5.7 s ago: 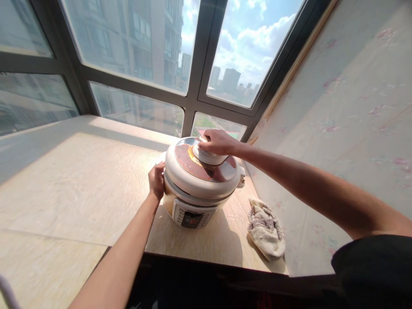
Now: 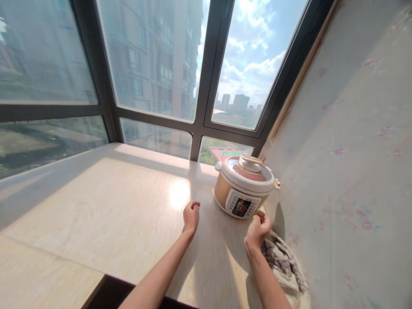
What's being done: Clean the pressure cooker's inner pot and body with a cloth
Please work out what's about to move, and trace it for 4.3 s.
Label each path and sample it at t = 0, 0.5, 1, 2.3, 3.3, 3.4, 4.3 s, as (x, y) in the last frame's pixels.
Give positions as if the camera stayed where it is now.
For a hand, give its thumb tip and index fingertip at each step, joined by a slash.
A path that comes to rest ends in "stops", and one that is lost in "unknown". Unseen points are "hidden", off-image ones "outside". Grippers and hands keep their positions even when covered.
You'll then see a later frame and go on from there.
white and gold pressure cooker: (244, 186) (244, 186) (243, 185) (261, 226) stops
left hand: (195, 207)/(200, 206) (197, 209)/(199, 208) (222, 166)/(222, 170) (227, 194)/(226, 202) (205, 227)/(209, 229) (206, 229)/(210, 232) (201, 237)/(206, 239)
right hand: (254, 214)/(256, 212) (243, 223)/(244, 221) (276, 181)/(267, 177) unknown

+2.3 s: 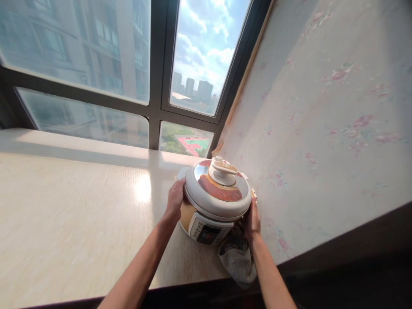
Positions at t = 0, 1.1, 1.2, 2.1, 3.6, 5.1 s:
left hand: (185, 178)/(185, 186) (166, 214)/(171, 216) (166, 217)/(171, 218) (161, 225)/(167, 226) stops

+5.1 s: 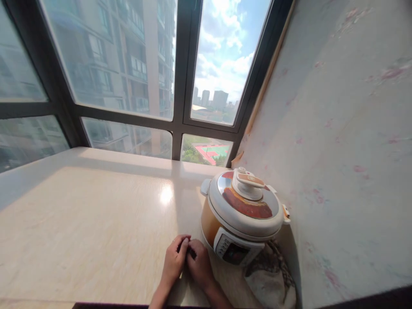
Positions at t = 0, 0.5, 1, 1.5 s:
white and gold pressure cooker: (241, 216) (241, 216) (243, 215) (233, 213)
left hand: (188, 237)/(191, 239) (191, 233)/(192, 232) (208, 183)/(203, 194) (194, 186)/(192, 196)
right hand: (187, 246)/(182, 251) (264, 258)/(261, 253) (285, 219)/(285, 215) (274, 216)/(276, 208)

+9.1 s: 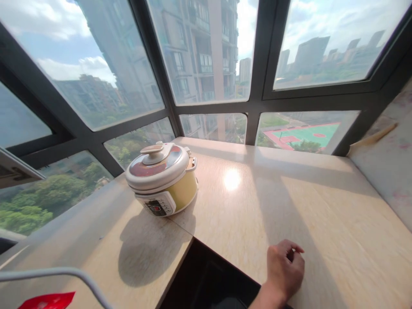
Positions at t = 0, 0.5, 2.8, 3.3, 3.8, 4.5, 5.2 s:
white and gold pressure cooker: (162, 179) (162, 179) (162, 179) (162, 179) (162, 179) (167, 182) (173, 188)
left hand: (294, 259)/(304, 257) (295, 250)/(300, 255) (295, 257)/(301, 255) (265, 238)/(268, 238) (123, 186)/(127, 182) (133, 164)/(135, 170) (143, 175)/(136, 180)

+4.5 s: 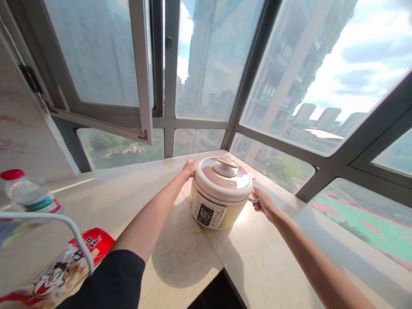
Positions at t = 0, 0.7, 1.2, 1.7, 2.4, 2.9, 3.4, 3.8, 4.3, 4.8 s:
white and gold pressure cooker: (221, 192) (232, 205) (301, 265) outside outside outside outside outside outside outside
left hand: (200, 160)/(198, 165) (206, 176)/(201, 177) (259, 206)/(246, 207) (346, 237)/(323, 235) (333, 235)/(313, 231) (332, 235)/(315, 232) (328, 235)/(318, 234) (326, 236)/(317, 237) (330, 239)/(319, 240) (329, 238)/(320, 240)
right hand: (250, 184)/(255, 196) (270, 212)/(274, 219) (384, 293)/outside outside outside outside outside outside outside outside/(399, 264)

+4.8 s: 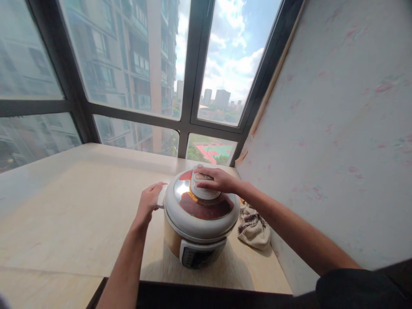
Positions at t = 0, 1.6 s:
right hand: (196, 186)/(191, 176) (192, 178)/(206, 177)

